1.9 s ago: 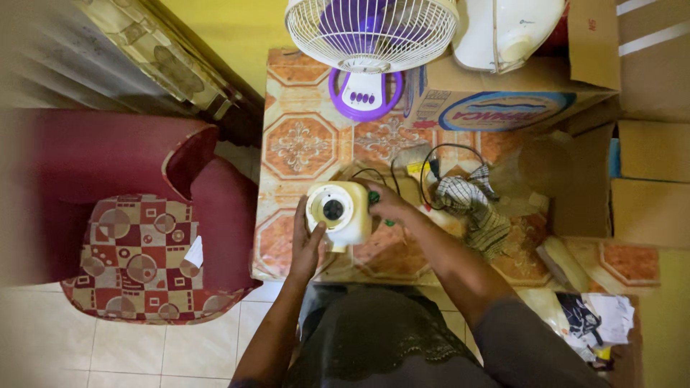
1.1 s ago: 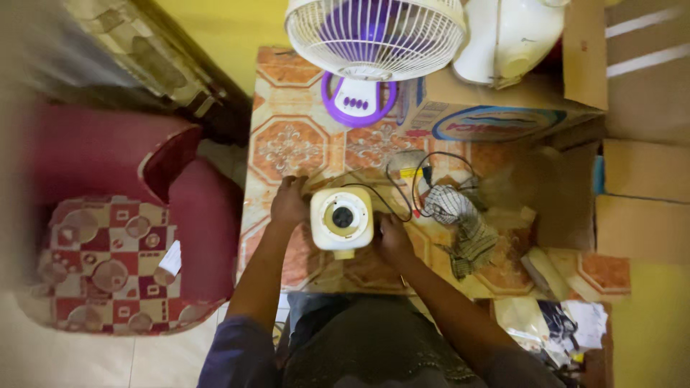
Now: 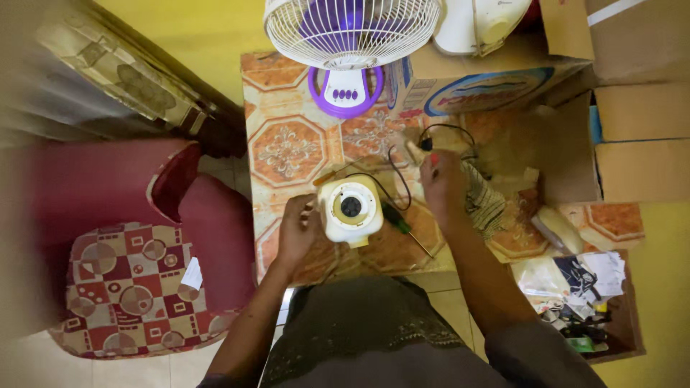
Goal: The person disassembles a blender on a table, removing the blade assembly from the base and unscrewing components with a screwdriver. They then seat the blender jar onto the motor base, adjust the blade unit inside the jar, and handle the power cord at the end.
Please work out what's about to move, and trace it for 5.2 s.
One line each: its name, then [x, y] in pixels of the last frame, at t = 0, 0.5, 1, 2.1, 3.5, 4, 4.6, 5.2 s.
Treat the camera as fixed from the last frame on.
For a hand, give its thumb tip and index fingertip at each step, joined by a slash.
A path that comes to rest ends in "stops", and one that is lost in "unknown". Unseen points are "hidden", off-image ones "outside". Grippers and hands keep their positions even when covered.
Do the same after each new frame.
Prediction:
paintbrush with red-tipped handle: [420, 155] [356, 187] [355, 188] [362, 180] [350, 188] [440, 165] [441, 205] [441, 205]
striped cloth rag: [481, 199] [481, 199] [481, 199] [481, 199] [481, 199] [481, 199] [458, 174] [349, 190]
left hand: [318, 212]/[314, 196] [355, 228]/[328, 186] [354, 231]/[329, 191] [355, 230]/[328, 187] [352, 227]/[326, 182] [350, 232]/[336, 190] [345, 234]/[336, 199] [352, 232]/[326, 190]
right hand: [424, 157]/[429, 152] [345, 198]/[351, 195] [348, 198]/[345, 189] [356, 176]/[355, 175] [347, 182]/[354, 179] [433, 165]/[438, 162] [446, 165]/[451, 161] [364, 195]/[365, 186]

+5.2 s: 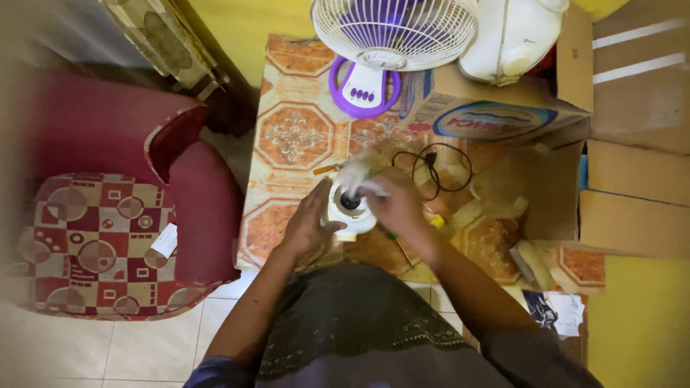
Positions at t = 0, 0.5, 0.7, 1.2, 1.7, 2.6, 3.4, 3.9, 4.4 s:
striped cloth rag: [361, 179] [335, 191] [335, 187] [341, 195] [349, 187] [359, 215] [329, 194] [339, 191] [357, 187]
left hand: [344, 227]/[328, 182] [347, 229]/[335, 183] [348, 228]/[335, 181] [349, 227]/[336, 180] [351, 225]/[339, 178] [352, 222]/[340, 176] [348, 223]/[341, 186] [344, 226]/[338, 184] [348, 226]/[339, 180]
right hand: [365, 193]/[368, 184] [360, 212]/[362, 212] [359, 205]/[358, 193] [356, 210]/[360, 206] [363, 199]/[374, 199] [384, 178]/[390, 187] [349, 200]/[352, 200] [355, 202]/[362, 200] [364, 206]/[365, 197]

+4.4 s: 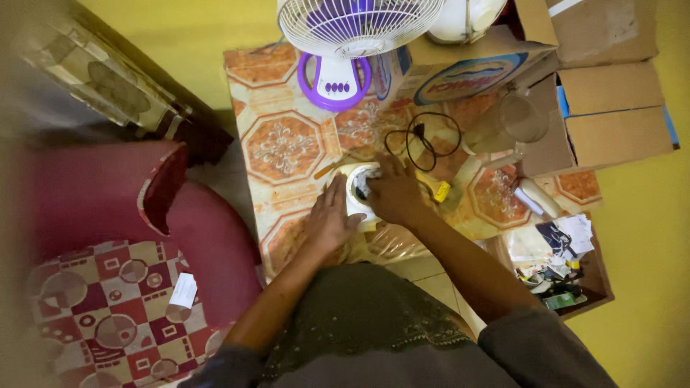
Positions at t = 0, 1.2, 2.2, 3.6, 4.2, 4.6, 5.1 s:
striped cloth rag: [371, 178] [361, 189] [371, 231] [462, 178] stops
clear blender jar: [507, 125] [507, 125] [507, 125] [507, 125] [474, 117] [413, 132] [320, 113]
white blender blade assembly: hidden hidden hidden [496, 135] [474, 117] [442, 135] [390, 165]
left hand: [362, 218]/[340, 177] [362, 217]/[339, 174] [345, 214]/[336, 171] [332, 219]/[317, 192] [312, 200]/[286, 183] [414, 195]/[343, 118] [350, 174]/[296, 124]
right hand: [373, 194]/[370, 185] [370, 202]/[373, 190] [377, 238]/[363, 218] [484, 166]/[507, 162] [474, 164]/[477, 155] [470, 148]/[453, 147] [401, 125]/[362, 148]

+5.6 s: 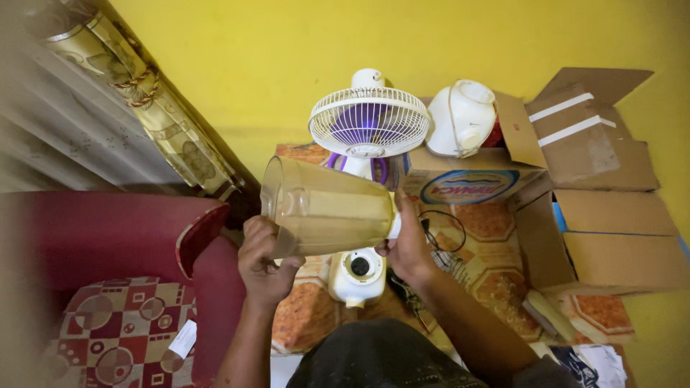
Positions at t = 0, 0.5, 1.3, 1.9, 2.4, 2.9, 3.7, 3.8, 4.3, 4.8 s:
clear blender jar: [327, 208] [286, 230] [298, 226] [308, 221] [310, 228] [286, 237] [317, 319] [321, 323] [330, 335] [329, 337]
white blender blade assembly: [394, 223] [353, 242] [365, 234] [375, 234] [399, 230] [398, 258] [360, 225] [354, 239] [349, 260] [347, 253]
left hand: [309, 258]/[291, 247] [232, 230]/[250, 214] [243, 231]/[261, 229] [258, 224]/[268, 241] [248, 220]/[271, 206] [231, 224]/[259, 208] [343, 248]/[345, 236] [347, 255]/[351, 241] [333, 279]/[342, 260] [322, 258]/[338, 253]
right hand: [402, 191]/[374, 206] [382, 256]/[392, 183] [360, 261]/[381, 198] [371, 231]/[371, 208] [421, 252]/[403, 203] [438, 275]/[384, 214] [382, 212]/[350, 181] [372, 229]/[340, 192] [368, 290]/[370, 260] [373, 289]/[368, 270]

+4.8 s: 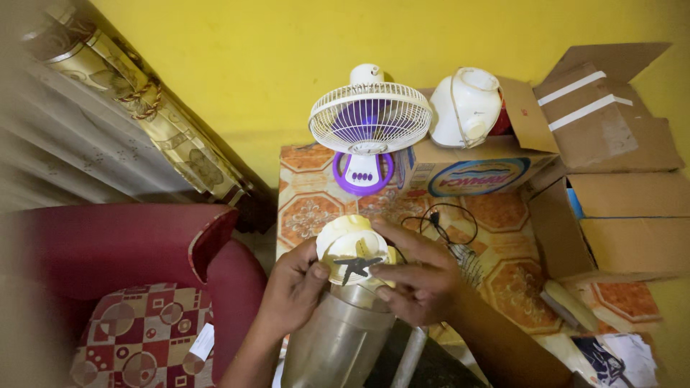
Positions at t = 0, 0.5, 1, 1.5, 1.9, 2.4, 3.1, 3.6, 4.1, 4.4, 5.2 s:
clear blender jar: [337, 339] [339, 333] [338, 327] [308, 293] [296, 227] [302, 214] [288, 211] [284, 213] [294, 209] [293, 209] [297, 214]
white blender blade assembly: [353, 253] [352, 239] [352, 243] [403, 224] [411, 224] [364, 240] [361, 238] [357, 242] [378, 235] [376, 231] [377, 243]
left hand: [327, 260]/[344, 253] [325, 237]/[343, 249] [322, 227]/[343, 212] [237, 199]/[278, 200] [241, 212]/[274, 191] [226, 209]/[252, 192] [196, 217]/[222, 200] [186, 225]/[219, 217] [233, 222]/[243, 232] [232, 222]/[240, 234] [238, 223]/[246, 240]
right hand: [382, 289]/[374, 270] [383, 215]/[335, 219] [361, 285]/[351, 215] [375, 255]/[415, 228] [388, 261]/[428, 199] [366, 272]/[369, 228] [360, 269]/[368, 218] [354, 272]/[364, 222] [399, 214]/[371, 225] [385, 230]/[377, 217] [395, 216]/[383, 227]

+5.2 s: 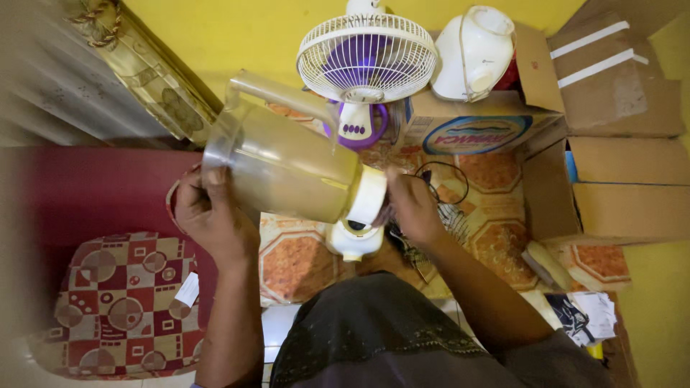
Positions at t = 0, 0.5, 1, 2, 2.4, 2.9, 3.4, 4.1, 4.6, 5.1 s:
clear blender jar: [282, 162] [298, 160] [307, 166] [357, 191] [370, 191] [379, 195] [379, 208] [373, 209] stops
white blender blade assembly: [368, 197] [375, 191] [378, 202] [352, 217] [360, 213] [368, 214] [365, 219] [361, 222] stops
left hand: [215, 169]/[225, 188] [241, 169]/[244, 186] [250, 166]/[252, 182] [359, 232]/[328, 210] [361, 227]/[340, 207] [362, 223]/[349, 204] [337, 202]/[339, 174] [352, 253]/[355, 208] [349, 251]/[353, 215] [351, 250]/[350, 207]
right hand: [389, 168]/[374, 180] [398, 182]/[387, 157] [382, 222]/[389, 174] [402, 232]/[392, 194] [393, 234]/[399, 231] [387, 243]/[395, 235] [384, 251]/[390, 237] [407, 228]/[406, 212] [398, 206]/[397, 191] [401, 210]/[403, 202]

